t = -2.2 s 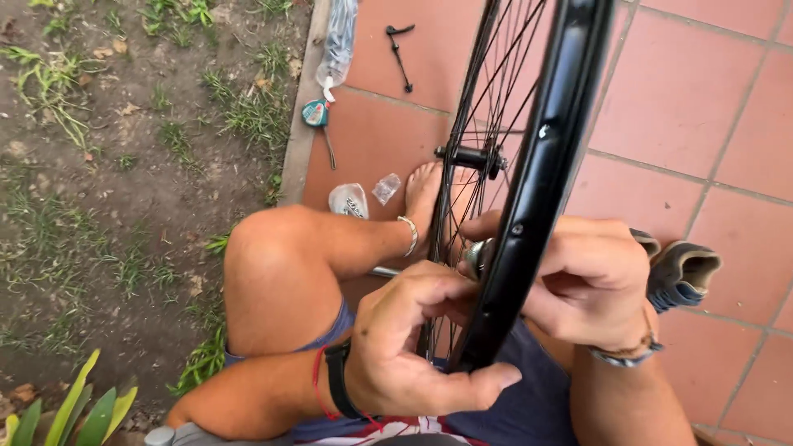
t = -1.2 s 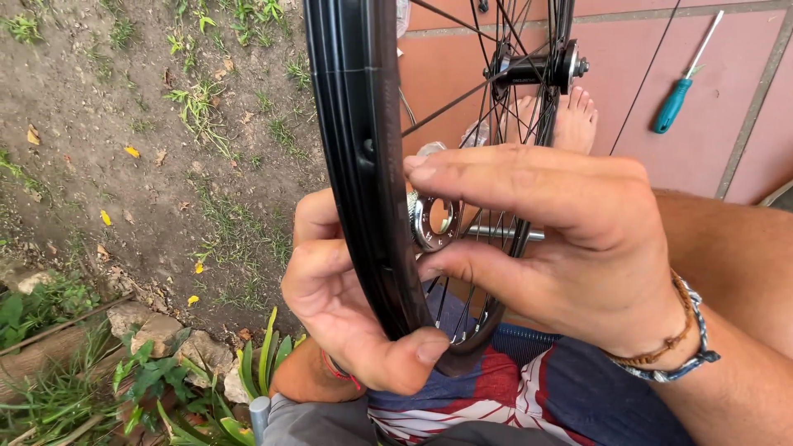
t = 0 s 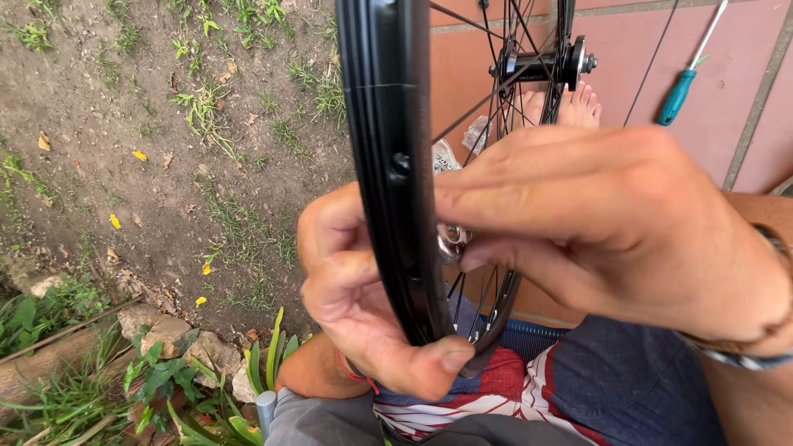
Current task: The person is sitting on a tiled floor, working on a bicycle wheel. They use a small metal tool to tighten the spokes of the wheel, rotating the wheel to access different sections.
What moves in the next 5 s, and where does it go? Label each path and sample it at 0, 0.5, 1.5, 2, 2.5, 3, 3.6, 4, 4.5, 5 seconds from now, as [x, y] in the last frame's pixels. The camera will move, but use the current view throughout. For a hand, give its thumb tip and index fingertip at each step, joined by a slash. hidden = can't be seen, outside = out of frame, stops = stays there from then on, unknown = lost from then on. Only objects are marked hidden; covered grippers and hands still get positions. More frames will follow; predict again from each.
black bicycle wheel: [535, 67] [441, 128] [353, 191] [418, 173] [453, 215] [464, 225] [383, 175] [358, 186] [368, 180] [369, 180]
round silver spoke wrench: [451, 238] [456, 247] [460, 229] [426, 211] hidden hidden [456, 221] [442, 221] [471, 229] [448, 242]
left hand: [462, 343]/[386, 252] [509, 364]/[430, 287] [462, 352]/[397, 302] [473, 335]/[408, 265] [498, 319]/[421, 252] [509, 349]/[425, 264] [490, 342]/[428, 278] [463, 325]/[396, 280] [477, 353]/[414, 301] [466, 349]/[417, 297]
right hand: [467, 257]/[436, 202] [451, 289]/[438, 233] [459, 274]/[470, 209] [435, 223]/[458, 210] [421, 212]/[431, 222] [467, 275]/[457, 211] [454, 239]/[475, 205] [462, 267]/[454, 202] [477, 241]/[468, 211] [466, 276]/[451, 223]

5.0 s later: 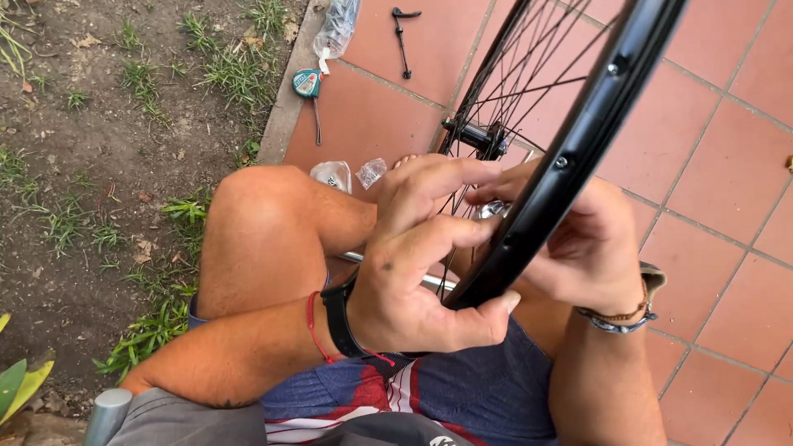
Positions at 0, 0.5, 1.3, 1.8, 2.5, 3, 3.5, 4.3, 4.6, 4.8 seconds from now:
black bicycle wheel: [477, 136] [489, 134] [466, 132] [476, 137] [547, 139] [549, 131] [535, 121] [524, 123] [556, 121] [592, 129]
round silver spoke wrench: [492, 211] [493, 218] [491, 201] [491, 213] [498, 208] [484, 201] [520, 211] [531, 190] [535, 182] [538, 177]
left hand: [513, 289]/[490, 239] [527, 297]/[504, 246] [508, 282]/[481, 233] [515, 287]/[496, 241] [517, 300]/[499, 221] [509, 295]/[479, 234] [491, 282]/[469, 210] [524, 323]/[507, 258] [512, 325]/[503, 238] [507, 323]/[522, 222]
right hand: [499, 240]/[501, 196] [471, 230]/[504, 195] [502, 229]/[528, 214] [476, 253]/[478, 189] [502, 212]/[514, 215] [525, 239]/[520, 236] [489, 235]/[540, 210] [544, 227]/[613, 178] [526, 218]/[581, 165] [516, 205]/[574, 152]

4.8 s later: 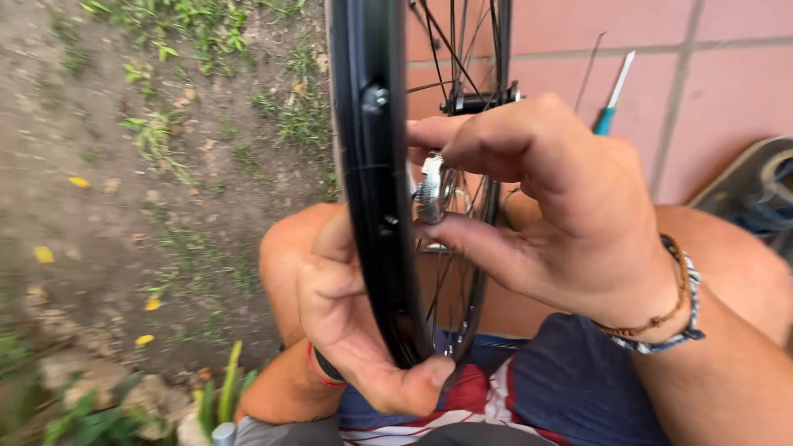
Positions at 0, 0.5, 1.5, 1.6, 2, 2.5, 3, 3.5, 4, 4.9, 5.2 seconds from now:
black bicycle wheel: [477, 104] [525, 87] [396, 170] [396, 175] [392, 177] [375, 189] [376, 192] [465, 204] [399, 231] [363, 228] [323, 263]
round silver spoke wrench: [432, 188] [422, 200] [442, 221] [444, 223] [452, 231] [440, 230] [429, 230] [435, 217] [440, 205] [411, 197] [418, 206]
left hand: [444, 367]/[358, 280] [446, 359]/[367, 260] [445, 387]/[392, 318] [452, 401]/[394, 331] [452, 379]/[399, 337] [450, 390]/[387, 340] [443, 376]/[378, 331] [479, 383]/[417, 313] [452, 354]/[376, 290] [430, 351]/[360, 275] [410, 373]/[431, 390]
right hand: [428, 225]/[460, 145] [410, 225]/[430, 175] [484, 260]/[501, 224] [475, 268]/[485, 169] [431, 265]/[457, 227] [452, 263]/[473, 186] [461, 279]/[460, 201] [420, 221]/[419, 187] [474, 213]/[445, 173] [430, 215]/[432, 198] [461, 236]/[467, 206]

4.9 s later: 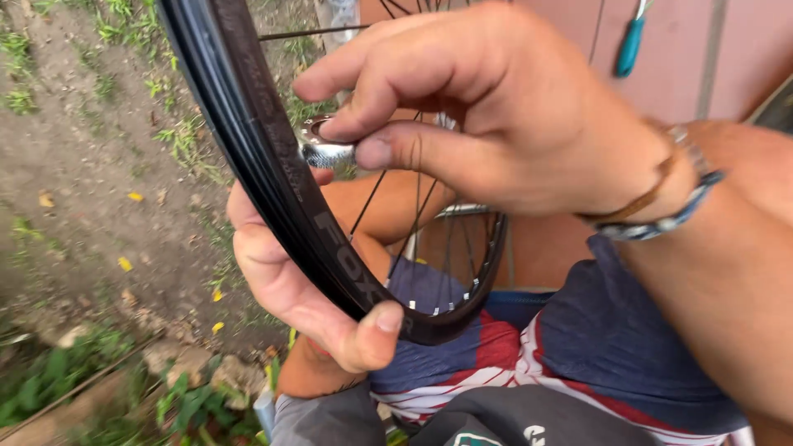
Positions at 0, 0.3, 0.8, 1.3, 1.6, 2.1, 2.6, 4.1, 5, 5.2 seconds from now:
black bicycle wheel: [291, 186] [286, 231] [311, 297] [343, 172] [345, 99] [268, 151] [305, 123] [362, 96] [283, 159] [287, 172]
round silver spoke wrench: [328, 144] [355, 155] [305, 145] [385, 159] [370, 174] [378, 160] [386, 184] hidden [347, 194] [363, 202]
left hand: [387, 304]/[295, 235] [395, 329]/[414, 344] [407, 306]/[372, 247] [437, 335]/[327, 262] [428, 348]/[356, 289] [384, 334]/[313, 294] [411, 349]/[351, 300] [356, 345]/[397, 160] [346, 356]/[369, 163] [366, 355]/[361, 172]
right hand: [356, 159]/[352, 140] [414, 181]/[414, 146] [474, 198]/[472, 151] [386, 205]/[370, 121] [360, 213]/[351, 160] [411, 193]/[436, 176] [369, 221]/[377, 191] [361, 246]/[370, 203] [375, 233]/[353, 209] [351, 228]/[380, 204]

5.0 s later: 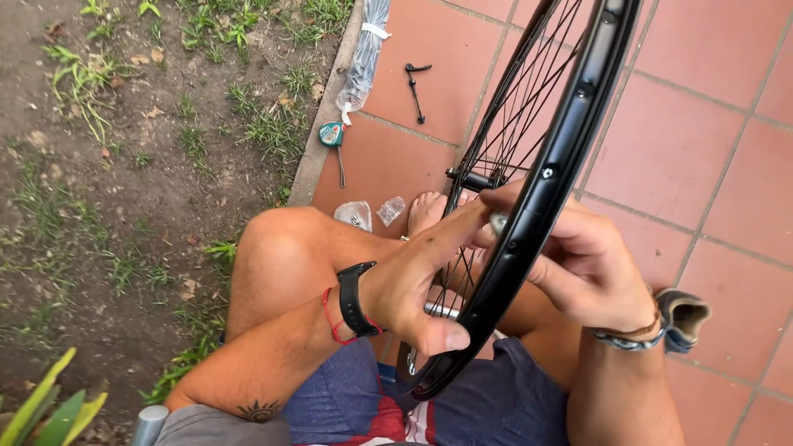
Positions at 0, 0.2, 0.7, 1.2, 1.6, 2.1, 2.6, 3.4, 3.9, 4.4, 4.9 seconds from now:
black bicycle wheel: [478, 181] [466, 190] [449, 196] [446, 199] [451, 199] [444, 195] [437, 190] [494, 184] [493, 169] [460, 182] [444, 189]
round silver spoke wrench: [499, 224] [503, 234] [505, 225] [505, 253] [501, 260] [511, 248] [493, 244] [506, 235] [496, 245] [514, 270] [497, 264]
left hand: [466, 339]/[519, 213] [464, 347]/[517, 215] [459, 350]/[509, 225] [469, 360]/[489, 197] [465, 362]/[502, 210] [461, 353]/[483, 188] [456, 340]/[477, 179] [467, 348]/[485, 176] [472, 348]/[493, 181] [470, 370]/[486, 187] [453, 360]/[477, 185]
right hand: [512, 257]/[493, 236] [478, 248]/[517, 240] [503, 267]/[554, 261] [508, 279]/[493, 243] [537, 282]/[515, 264] [482, 248]/[538, 255] [498, 247]/[539, 248] [486, 240]/[537, 250] [511, 245]/[538, 224] [486, 280]/[492, 253] [538, 281]/[489, 242]

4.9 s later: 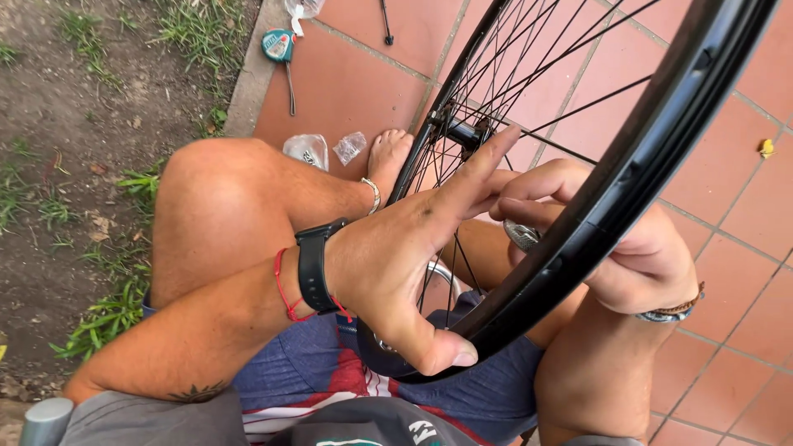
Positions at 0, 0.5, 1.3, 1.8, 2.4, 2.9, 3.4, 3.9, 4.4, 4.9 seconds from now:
black bicycle wheel: [465, 133] [454, 131] [451, 123] [453, 119] [557, 110] [594, 119] [586, 119] [591, 144] [532, 142] [554, 101]
round silver spoke wrench: [523, 234] [532, 209] [523, 226] [515, 216] [664, 110] [661, 108] [658, 108] [628, 150] [600, 190] [580, 165]
left hand: [460, 345]/[510, 131] [457, 339]/[503, 129] [460, 343]/[510, 133] [452, 330]/[503, 125] [476, 303]/[528, 187] [501, 334]/[561, 217] [487, 332]/[528, 205] [503, 430]/[559, 328] [478, 419]/[540, 328] [479, 343]/[529, 250]
right hand: [575, 259]/[515, 206] [489, 201]/[558, 213] [484, 226]/[529, 190] [506, 240]/[530, 217] [672, 132]/[681, 91] [628, 139]/[692, 62] [627, 140]/[685, 67] [631, 229]/[667, 150] [638, 214]/[599, 210] [561, 214]/[601, 186]

